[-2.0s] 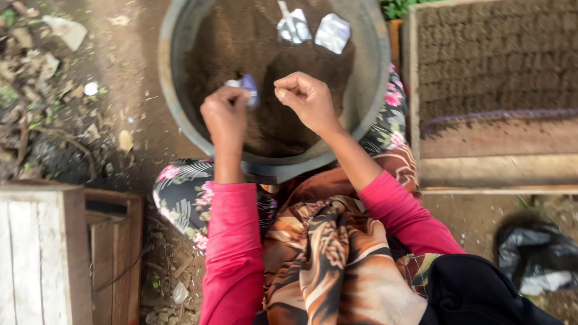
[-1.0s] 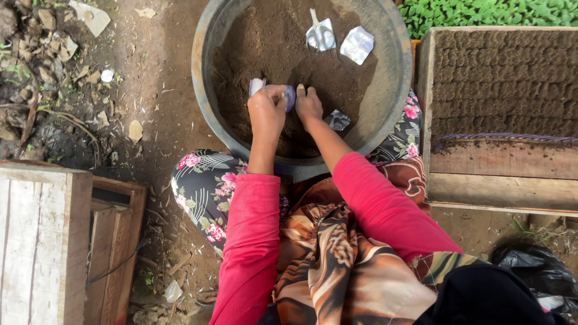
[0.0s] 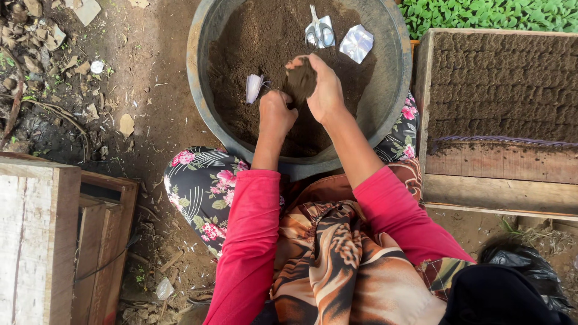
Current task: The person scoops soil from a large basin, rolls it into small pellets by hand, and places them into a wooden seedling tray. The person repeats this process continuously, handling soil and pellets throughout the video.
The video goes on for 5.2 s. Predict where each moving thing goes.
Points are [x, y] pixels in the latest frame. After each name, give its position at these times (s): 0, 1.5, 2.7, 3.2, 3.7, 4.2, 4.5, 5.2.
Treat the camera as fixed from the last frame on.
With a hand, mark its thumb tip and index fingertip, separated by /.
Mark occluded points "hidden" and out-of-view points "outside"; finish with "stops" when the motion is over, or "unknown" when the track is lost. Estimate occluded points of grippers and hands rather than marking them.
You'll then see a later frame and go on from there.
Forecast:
small plastic seedling bag: hidden [452, 145] [437, 144] stops
small plastic seedling bag: hidden [338, 118] [298, 86] [304, 100] [308, 96] [298, 98] [291, 98] hidden
left hand: [291, 111]/[286, 112] [332, 112]/[325, 99] [300, 92]/[297, 94] [308, 97]/[302, 100] [301, 94]/[301, 95] [292, 94]/[294, 98] [285, 99]/[285, 98] [286, 109]/[280, 110]
right hand: [310, 56]/[299, 62] [451, 149]/[460, 148] [304, 96]/[304, 86] [310, 94]/[305, 88] [323, 83]/[322, 86] [310, 96]/[316, 91] [301, 98]/[313, 102] [308, 58]/[294, 59]

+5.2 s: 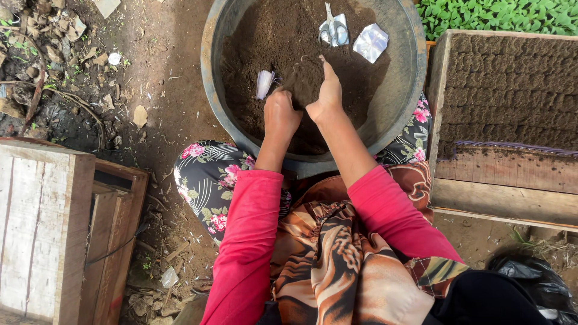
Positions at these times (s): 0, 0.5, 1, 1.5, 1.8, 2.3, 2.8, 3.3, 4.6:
small plastic seedling bag: hidden hidden [297, 102] [362, 115] [468, 122] [448, 148] stops
small plastic seedling bag: hidden hidden hidden hidden hidden hidden [263, 76] [306, 92] [297, 97]
left hand: [296, 108]/[289, 109] [294, 110]/[290, 101] [290, 111]/[291, 91] [361, 129]/[366, 95] [285, 76]/[276, 54] [257, 84]/[255, 79] [260, 77]/[262, 78] [300, 84]/[304, 93] [291, 98]/[288, 88]
right hand: [320, 58]/[305, 59] [306, 70]/[295, 73] [311, 106]/[307, 105] [364, 122]/[368, 98] [458, 124]/[472, 116] [457, 154]/[458, 146] [426, 92]/[428, 83] [310, 95]/[310, 94] [303, 92]/[301, 92]

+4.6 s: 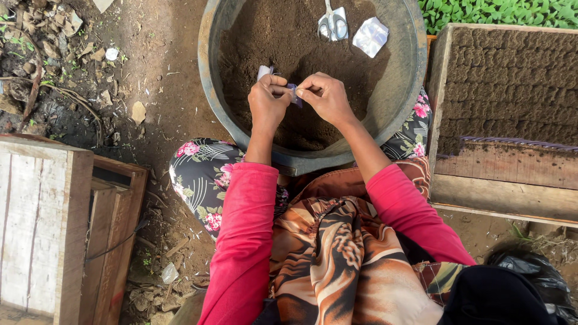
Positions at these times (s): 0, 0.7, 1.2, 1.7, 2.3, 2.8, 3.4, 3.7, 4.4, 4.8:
small plastic seedling bag: [294, 94] [288, 94] [292, 95] [296, 96] [310, 97] [389, 112] [470, 141] stops
small plastic seedling bag: hidden hidden hidden hidden hidden hidden hidden [260, 76] [310, 79] [315, 85]
left hand: [287, 94]/[284, 84] [284, 98]/[290, 95] [293, 101]/[286, 101] [294, 105]/[290, 95] [306, 109]/[303, 84] [368, 123]/[374, 86] [258, 82]/[257, 76] [258, 84]/[256, 79] [304, 84]/[307, 87] [313, 87]/[313, 92]
right hand: [299, 89]/[298, 88] [312, 74]/[319, 87] [314, 43]/[303, 45] [296, 79]/[291, 84] [324, 97]/[319, 97] [387, 120]/[392, 100] [468, 146]/[470, 145] [462, 143]/[470, 136] [316, 80]/[312, 74] [320, 80]/[320, 91]

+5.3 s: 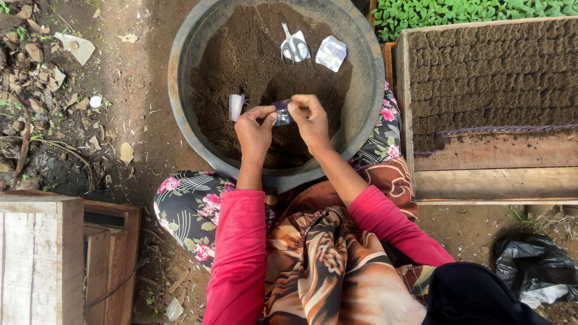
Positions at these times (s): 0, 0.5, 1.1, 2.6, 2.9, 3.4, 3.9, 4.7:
small plastic seedling bag: [282, 113] [276, 114] [268, 117] [270, 120] [269, 118] [295, 117] [444, 123] hidden
left hand: [275, 114]/[273, 107] [277, 107]/[280, 114] [266, 117]/[266, 114] [269, 126]/[266, 117] [263, 127]/[262, 110] [307, 128]/[300, 104] [233, 105]/[220, 89] [232, 106]/[226, 101]
right hand: [290, 102]/[293, 99] [277, 114]/[278, 111] [279, 101]/[289, 106] [280, 121]/[273, 120] [284, 120]/[276, 119] [300, 130]/[296, 99] [440, 124]/[454, 117] [430, 115]/[445, 103]

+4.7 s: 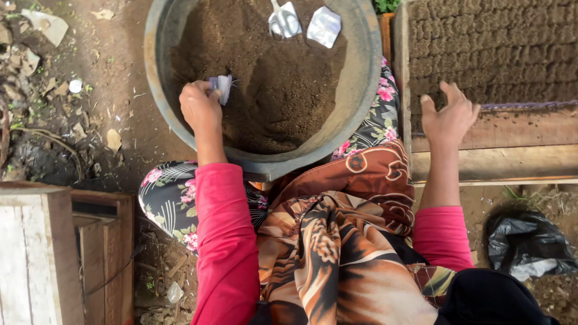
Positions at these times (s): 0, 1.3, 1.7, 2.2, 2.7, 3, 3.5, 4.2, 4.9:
small plastic seedling bag: [215, 86] [254, 120] [242, 113] [249, 110] [254, 109] [257, 113] [271, 117] [446, 102] [453, 118]
left hand: [217, 93]/[210, 87] [251, 112]/[252, 108] [239, 112]/[236, 101] [254, 120]/[247, 118] [255, 119]/[251, 114] [253, 119]/[251, 107] [275, 128]/[272, 115] [220, 88]/[205, 71] [219, 93]/[216, 89]
right hand: [426, 98]/[442, 85] [278, 115]/[294, 105] [274, 80]/[282, 96] [265, 58]/[252, 63] [252, 73]/[242, 81] [264, 116]/[257, 114] [286, 111]/[278, 107] [440, 106]/[456, 98] [450, 123]/[449, 115]

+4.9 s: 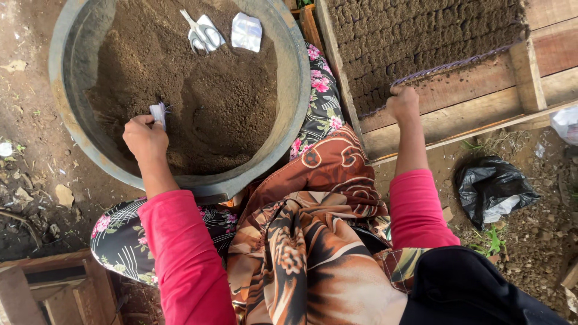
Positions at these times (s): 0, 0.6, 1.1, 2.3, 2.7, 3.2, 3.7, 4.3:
small plastic seedling bag: hidden [146, 120] [179, 122] [181, 116] [182, 121] [184, 126] [192, 126] [200, 126]
left hand: [156, 123]/[152, 120] [140, 126]/[143, 124] [180, 126]/[176, 123] [176, 120]/[180, 124] [180, 130]/[175, 122] [183, 133]/[172, 124] [206, 130]/[196, 132] [195, 134]/[189, 123]
right hand: [392, 98]/[390, 90] [247, 81]/[250, 56] [186, 114]/[185, 109] [184, 107]/[185, 107] [193, 95]/[205, 92] [199, 76]/[195, 84] [173, 71]/[167, 85] [207, 128]/[200, 130]

